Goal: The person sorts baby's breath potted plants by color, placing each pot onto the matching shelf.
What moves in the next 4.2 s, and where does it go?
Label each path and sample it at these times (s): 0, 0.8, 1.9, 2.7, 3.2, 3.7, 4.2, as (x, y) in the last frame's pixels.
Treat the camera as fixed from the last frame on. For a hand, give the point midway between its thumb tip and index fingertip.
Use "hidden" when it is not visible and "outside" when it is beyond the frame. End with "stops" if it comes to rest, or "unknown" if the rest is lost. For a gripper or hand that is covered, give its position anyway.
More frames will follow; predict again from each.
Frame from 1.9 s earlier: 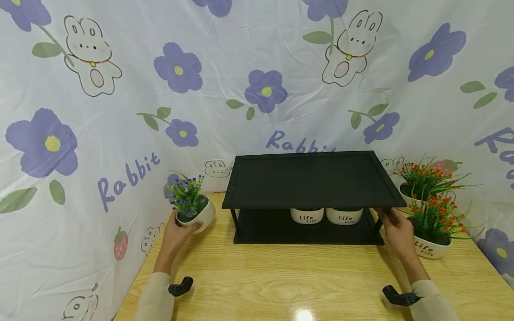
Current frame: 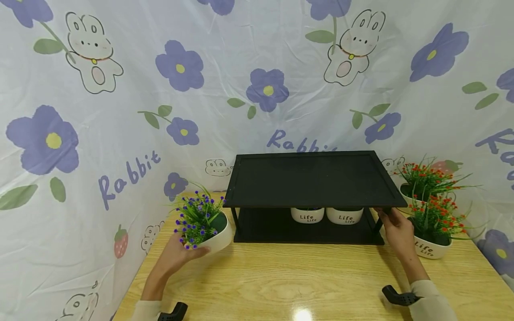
white pot with purple flowers: (207, 230) (242, 233) (271, 238) (270, 230) (269, 222) (269, 217) (270, 215)
left hand: (199, 230) (229, 231) (258, 233) (254, 223) (253, 212) (255, 206) (256, 208)

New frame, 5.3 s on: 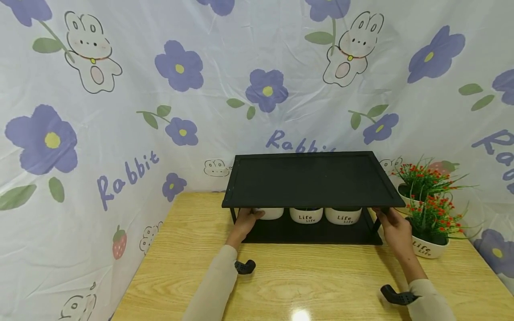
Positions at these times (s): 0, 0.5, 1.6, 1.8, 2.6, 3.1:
left hand: (255, 205) (249, 204) (222, 209) (227, 209) (233, 211) (233, 210)

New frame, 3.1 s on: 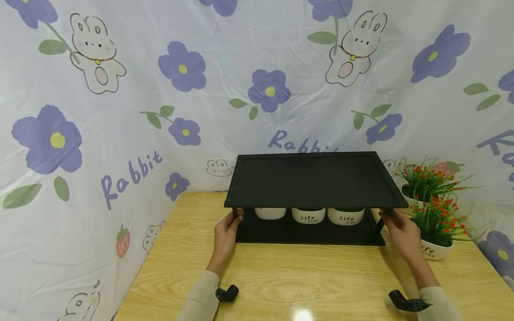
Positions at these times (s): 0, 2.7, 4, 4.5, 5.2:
white pot with red flowers: (435, 235) (428, 231) (444, 212) (445, 190) (433, 165)
right hand: (374, 209) (415, 223) (439, 209) (443, 191) (425, 161)

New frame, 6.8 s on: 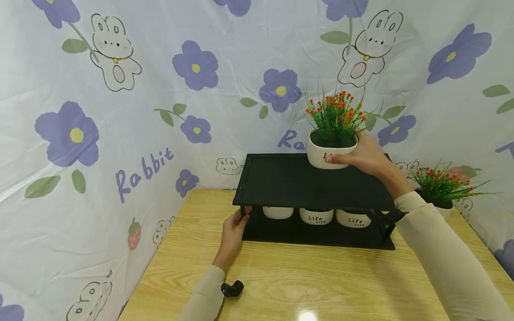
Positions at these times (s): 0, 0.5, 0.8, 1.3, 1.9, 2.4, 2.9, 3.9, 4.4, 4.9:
white pot with red flowers: (333, 138) (307, 143) (294, 144) (280, 152) (281, 159) stops
right hand: (328, 139) (304, 144) (293, 145) (278, 152) (278, 160) (279, 160) (285, 158) (361, 158) (417, 170) (444, 192)

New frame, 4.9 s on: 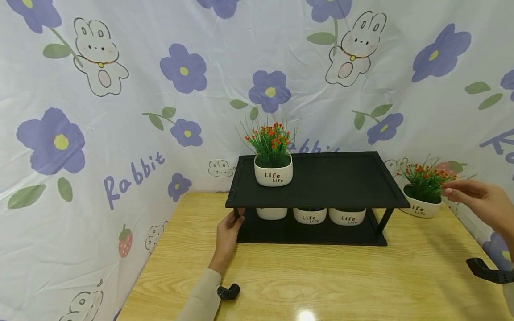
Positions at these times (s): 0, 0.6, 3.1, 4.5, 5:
white pot with red flowers: (424, 193) (424, 193) (419, 200) (428, 192) (435, 182)
right hand: (432, 188) (433, 202) (415, 201) (425, 196) (434, 185)

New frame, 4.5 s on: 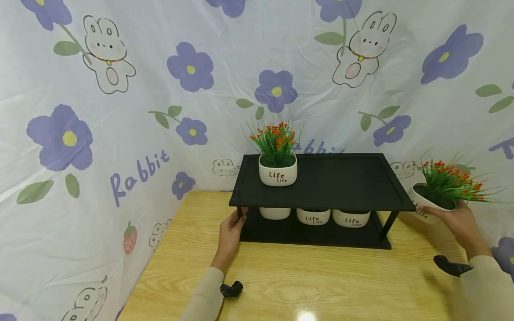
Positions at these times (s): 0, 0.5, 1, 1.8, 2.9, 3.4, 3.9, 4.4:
white pot with red flowers: (436, 195) (443, 185) (447, 177) (430, 159) (378, 144) (361, 145) (348, 151) (342, 160)
right hand: (431, 200) (441, 189) (441, 175) (428, 160) (373, 143) (356, 143) (340, 150) (336, 158)

